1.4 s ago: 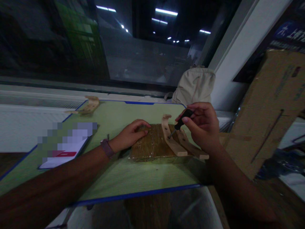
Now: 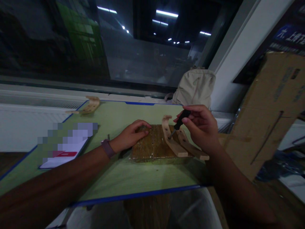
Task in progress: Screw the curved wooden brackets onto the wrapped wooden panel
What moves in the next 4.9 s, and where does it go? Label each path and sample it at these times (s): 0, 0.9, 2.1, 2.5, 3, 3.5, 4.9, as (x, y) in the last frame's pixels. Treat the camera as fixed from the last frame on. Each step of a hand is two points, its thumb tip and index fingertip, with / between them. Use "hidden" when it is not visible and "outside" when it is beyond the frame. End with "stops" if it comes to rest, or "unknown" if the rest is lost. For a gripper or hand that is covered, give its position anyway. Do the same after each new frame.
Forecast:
right hand: (182, 120)/(185, 110) (181, 120)/(182, 109) (184, 123)/(178, 109) (181, 122)/(182, 111) (180, 123)/(182, 112) (183, 120)/(183, 111) (182, 119)/(185, 108)

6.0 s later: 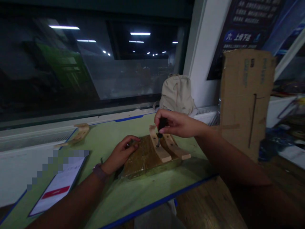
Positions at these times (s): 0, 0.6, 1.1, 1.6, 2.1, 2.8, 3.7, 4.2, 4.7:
right hand: (158, 131)/(158, 126) (161, 131)/(154, 129) (160, 128)/(151, 120) (158, 128)/(152, 122) (159, 127)/(152, 118) (159, 132)/(152, 120) (157, 130)/(158, 123) (158, 129)/(163, 121) (159, 130)/(157, 118)

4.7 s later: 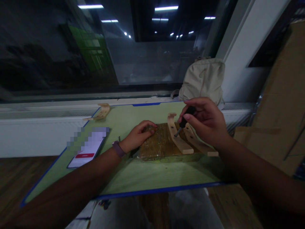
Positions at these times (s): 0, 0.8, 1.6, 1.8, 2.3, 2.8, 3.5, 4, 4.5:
right hand: (183, 118)/(185, 104) (191, 121)/(176, 104) (185, 116)/(188, 106) (185, 119)/(183, 109) (185, 118)/(184, 110) (186, 116)/(178, 102) (188, 112)/(182, 101) (184, 120)/(180, 107) (185, 121)/(178, 107)

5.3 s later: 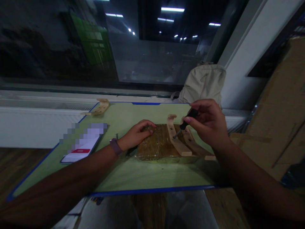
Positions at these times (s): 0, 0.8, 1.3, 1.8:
right hand: (184, 119)/(190, 109) (185, 120)/(191, 111) (186, 120)/(181, 107) (182, 126)/(180, 112)

